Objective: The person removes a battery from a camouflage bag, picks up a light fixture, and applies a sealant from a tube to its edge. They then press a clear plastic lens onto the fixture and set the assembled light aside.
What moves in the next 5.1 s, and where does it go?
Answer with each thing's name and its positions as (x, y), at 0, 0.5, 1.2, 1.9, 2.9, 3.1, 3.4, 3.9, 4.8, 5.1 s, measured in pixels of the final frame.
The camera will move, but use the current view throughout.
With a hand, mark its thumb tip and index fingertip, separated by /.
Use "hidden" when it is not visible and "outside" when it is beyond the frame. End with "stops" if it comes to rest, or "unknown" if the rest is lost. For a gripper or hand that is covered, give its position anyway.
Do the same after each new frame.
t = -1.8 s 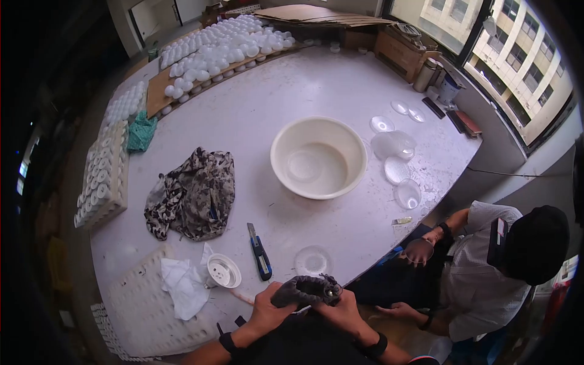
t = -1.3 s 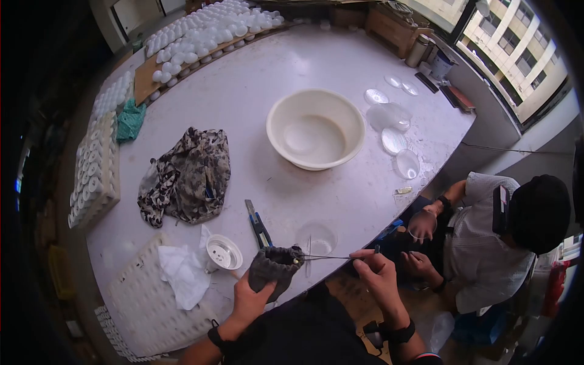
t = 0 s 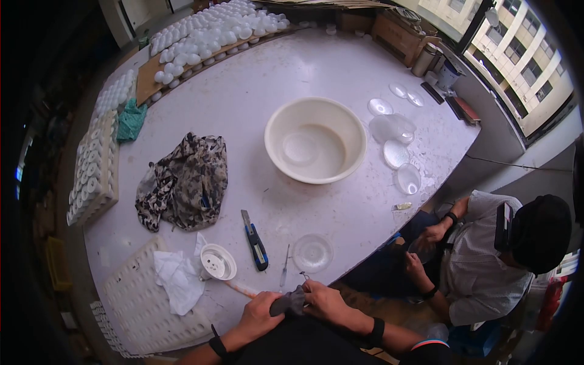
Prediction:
dark gray drawstring pouch: (289, 304) (282, 305) (285, 307) (278, 309) (285, 310) (285, 308) (283, 308) (280, 307) (263, 304) (256, 303)
left hand: (284, 313)/(281, 296) (281, 314)/(274, 297) (277, 318)/(270, 304) (273, 320)/(265, 306) (277, 319)/(273, 305) (277, 320)/(273, 304) (277, 319)/(274, 302) (274, 319)/(271, 299) (260, 314)/(252, 293) (255, 315)/(244, 295)
right hand: (303, 308)/(305, 301) (296, 309)/(295, 302) (293, 312)/(295, 307) (289, 314)/(288, 307) (295, 317)/(299, 312) (296, 318)/(299, 313) (293, 312)/(296, 309) (286, 312)/(290, 303) (270, 306)/(276, 303) (265, 303)/(268, 299)

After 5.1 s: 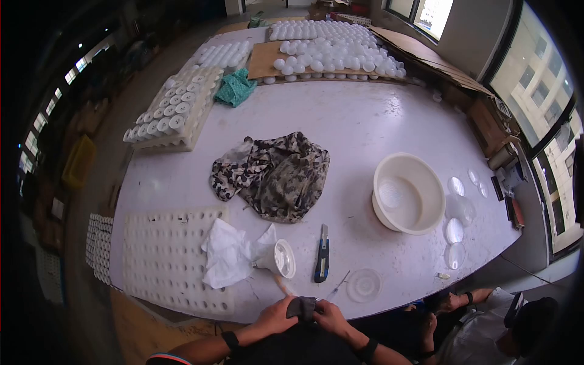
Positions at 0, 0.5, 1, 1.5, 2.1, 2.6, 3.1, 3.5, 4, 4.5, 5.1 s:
dark gray drawstring pouch: (302, 308) (299, 306) (303, 309) (307, 313) (308, 316) (300, 320) (296, 326) (298, 333) (294, 339) (298, 336) (305, 336)
left hand: (298, 318)/(295, 297) (298, 315)/(295, 296) (300, 318)/(298, 297) (306, 323)/(304, 302) (306, 327)/(304, 310) (297, 330)/(299, 314) (292, 335)/(297, 320) (291, 344)/(299, 326) (290, 349)/(292, 330) (292, 345)/(293, 330) (305, 341)/(306, 329)
right hand: (311, 312)/(312, 309) (310, 305)/(313, 300) (313, 317)/(314, 310) (318, 321)/(318, 314) (328, 320)/(330, 310) (318, 327)/(319, 317) (321, 334)/(322, 326) (320, 335)/(322, 329) (321, 345)/(318, 336) (323, 339)/(324, 333) (326, 340)/(327, 330)

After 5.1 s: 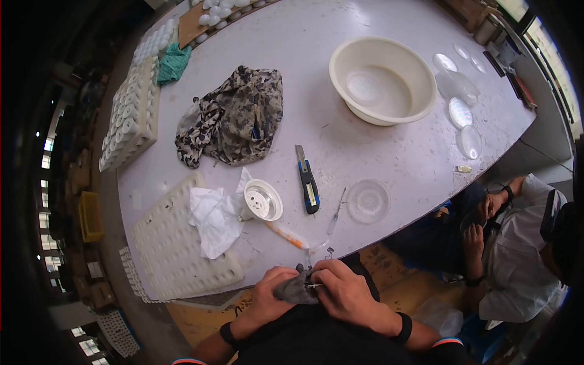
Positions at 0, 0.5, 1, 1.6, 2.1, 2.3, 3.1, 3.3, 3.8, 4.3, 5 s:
dark gray drawstring pouch: (296, 288) (312, 264) (316, 258) (315, 253) (320, 253) (323, 256) (317, 242) (322, 246) (337, 229) (359, 195) (335, 150)
yellow utility knife: hidden hidden hidden hidden hidden hidden (332, 202) (362, 172) (512, 112) (510, 62) hidden
thin metal scraping tool: hidden hidden hidden hidden hidden hidden hidden hidden hidden (447, 163) (400, 214)
left hand: (302, 293)/(298, 279) (308, 274)/(312, 251) (319, 260)/(314, 252) (315, 251)/(311, 243) (318, 251)/(318, 243) (320, 250)/(320, 245) (311, 233)/(317, 229) (312, 239)/(315, 233) (331, 233)/(336, 221) (348, 188)/(353, 173) (312, 155)/(304, 143)
right hand: (321, 289)/(317, 278) (330, 260)/(331, 254) (324, 257)/(325, 253) (337, 264)/(328, 254) (334, 261)/(331, 255) (335, 259)/(331, 257) (334, 224)/(326, 216) (385, 178)/(383, 179) (509, 135)/(506, 135) (434, 144)/(426, 140) (385, 199)/(376, 195)

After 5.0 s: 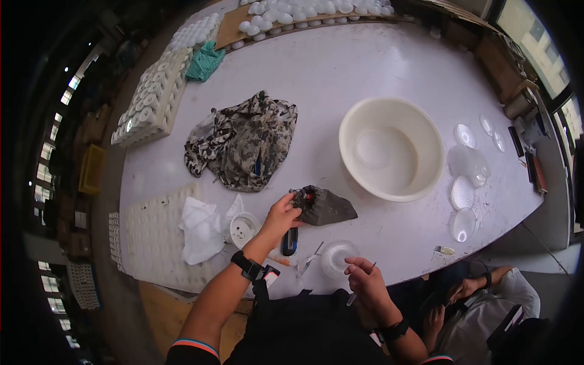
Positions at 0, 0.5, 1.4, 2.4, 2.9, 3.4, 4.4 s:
dark gray drawstring pouch: (324, 206) (317, 218) (317, 237) (332, 215) stops
white round LED light fixture: (244, 231) (244, 231) (244, 231) (244, 231) (239, 234) (229, 339) (255, 364)
thin metal scraping tool: (361, 285) (324, 279) (319, 271) (330, 289) (285, 299) (259, 342) (280, 358)
left hand: (299, 209)/(297, 193) (257, 280)/(265, 271) (310, 236)/(313, 227) (227, 229)/(229, 217) (235, 246)/(231, 228) (219, 343)/(244, 322) (241, 363)/(267, 351)
right hand: (352, 268)/(346, 262) (315, 279)/(313, 278) (320, 276)/(321, 270) (324, 298)/(321, 291) (288, 312)/(288, 302) (266, 357)/(262, 346) outside/(286, 364)

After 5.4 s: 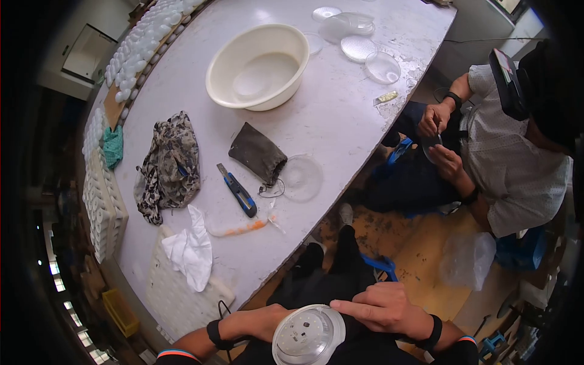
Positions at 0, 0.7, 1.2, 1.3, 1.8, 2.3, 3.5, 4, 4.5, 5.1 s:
thin metal scraping tool: (329, 305) (331, 296) (305, 308) (298, 317) (332, 292) (330, 292) (325, 297) (315, 298) (327, 297) (317, 301)
left hand: (293, 346)/(315, 317) (290, 336)/(301, 317) (290, 338)/(307, 322) (292, 340)/(308, 326) (288, 338)/(305, 323) (287, 338)/(301, 326) (287, 342)/(303, 320) (288, 340)/(302, 321) (286, 339)/(299, 327) (290, 340)/(306, 328)
right hand: (352, 312)/(334, 307) (351, 308)/(336, 296) (340, 305)/(317, 294) (334, 313)/(309, 311) (357, 304)/(339, 288) (355, 300)/(335, 287) (345, 307)/(332, 294) (340, 310)/(323, 298) (359, 303)/(333, 294) (359, 305)/(326, 295)

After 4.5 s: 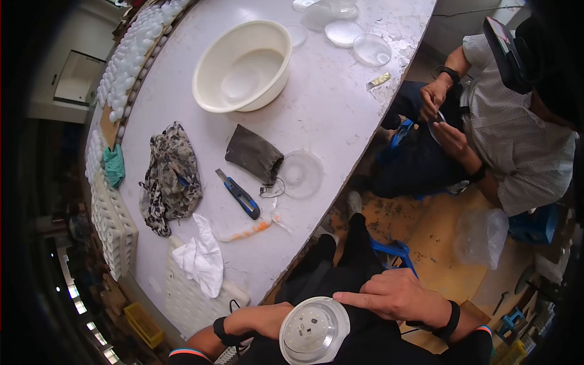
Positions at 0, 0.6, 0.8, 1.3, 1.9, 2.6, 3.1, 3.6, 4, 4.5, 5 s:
white round LED light fixture: (315, 331) (322, 331) (322, 328) (323, 326) (302, 335) (310, 339) (311, 336) (313, 333) (311, 336) (314, 337) (308, 333)
thin metal scraping tool: (333, 297) (321, 304) (342, 293) (328, 288) (338, 300) (313, 313) (336, 303) (331, 303) (333, 307) (326, 305) (334, 303)
left hand: (298, 340)/(311, 327) (301, 341)/(317, 328) (302, 341)/(316, 329) (302, 338)/(320, 326) (272, 361)/(305, 294) (283, 349)/(325, 301) unknown
right hand: (367, 300)/(338, 295) (365, 305)/(329, 299) (379, 295)/(347, 287) (339, 299)/(328, 285) (362, 312)/(343, 301) (358, 322)/(316, 311) (359, 316)/(339, 304) (354, 316)/(336, 305) (357, 322)/(336, 310) (366, 315)/(335, 304) (375, 311)/(340, 300)

